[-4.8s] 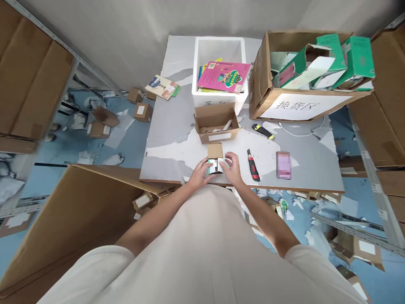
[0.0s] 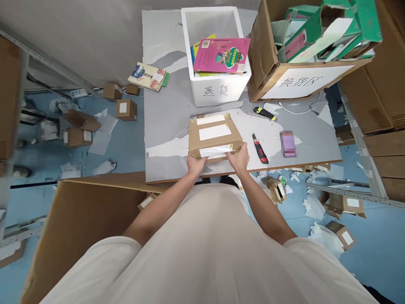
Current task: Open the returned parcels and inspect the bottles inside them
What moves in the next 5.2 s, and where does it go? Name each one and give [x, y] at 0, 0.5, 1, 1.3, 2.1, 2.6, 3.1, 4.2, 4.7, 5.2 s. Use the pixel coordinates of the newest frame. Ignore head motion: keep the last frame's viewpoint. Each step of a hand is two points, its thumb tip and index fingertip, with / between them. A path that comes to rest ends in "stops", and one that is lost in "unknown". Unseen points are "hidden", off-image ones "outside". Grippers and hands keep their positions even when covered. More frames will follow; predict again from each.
opened cardboard shipping box: [215, 137] [225, 149] [288, 193] [299, 220] [291, 200] hidden hidden hidden hidden hidden
left hand: [208, 156]/[197, 149] [213, 160]/[209, 153] [261, 205]/[265, 181] [276, 219]/[278, 205] [280, 192]/[276, 182] [216, 156]/[208, 152] [166, 218]/[156, 215] [167, 213]/[168, 213] [174, 196]/[177, 196] [176, 194]/[180, 195]
right hand: [227, 150]/[239, 142] [245, 165]/[241, 153] [311, 223]/[313, 208] [317, 240]/[325, 231] [287, 235]/[294, 230] [277, 151]/[271, 148] [173, 164]/[167, 160] [164, 189]/[164, 186] unknown

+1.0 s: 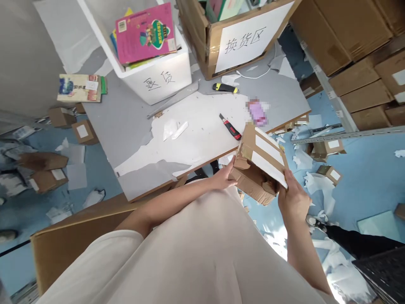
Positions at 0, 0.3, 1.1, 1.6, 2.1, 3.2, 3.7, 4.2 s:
opened cardboard shipping box: [259, 165] [279, 183] [272, 166] hidden hidden hidden hidden hidden
left hand: [239, 184]/[239, 160] [258, 191]/[259, 176] [260, 162]/[256, 154] [183, 153]/[176, 150] [156, 229]/[148, 229] [168, 217]/[171, 217] [171, 199]/[176, 198] [174, 197]/[178, 195]
right hand: [284, 185]/[284, 170] [298, 195]/[303, 184] [276, 198]/[282, 191] [243, 125]/[238, 124] [141, 177]/[134, 175] [156, 198]/[156, 195] unknown

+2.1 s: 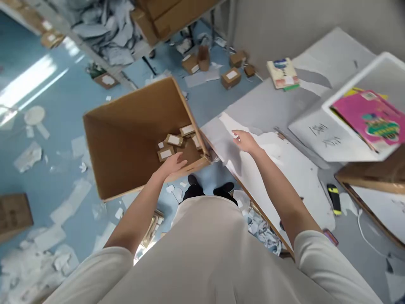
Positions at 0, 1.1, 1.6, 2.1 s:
left hand: [188, 161]/[183, 152] [179, 159]/[178, 160] [191, 156]/[191, 159] [192, 158]/[193, 161]
right hand: [232, 140]/[231, 134] [194, 145]/[196, 144] unknown

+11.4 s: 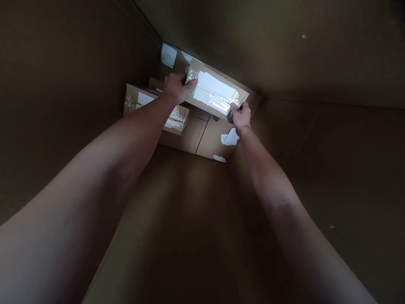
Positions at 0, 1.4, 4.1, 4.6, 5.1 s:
taped parcel with white label: [215, 89] [268, 232] hidden hidden hidden
taped parcel with white label: [158, 110] [158, 110] [163, 117] [174, 153] hidden
left hand: [198, 82]/[189, 86] [226, 245]/[212, 208] [149, 107]/[133, 97] [141, 139]/[131, 130] unknown

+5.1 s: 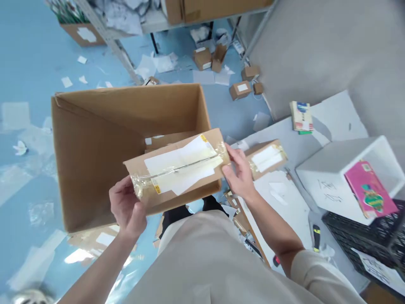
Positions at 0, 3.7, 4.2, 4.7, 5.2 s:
taped parcel with white label: [178, 171] hidden [277, 184] stops
taped parcel with white label: hidden [168, 144] [204, 179] [300, 260] [293, 230]
right hand: [224, 168]/[224, 145] [177, 148]/[183, 144] [228, 225]/[237, 203] [308, 297]/[307, 280] [304, 259]/[303, 248]

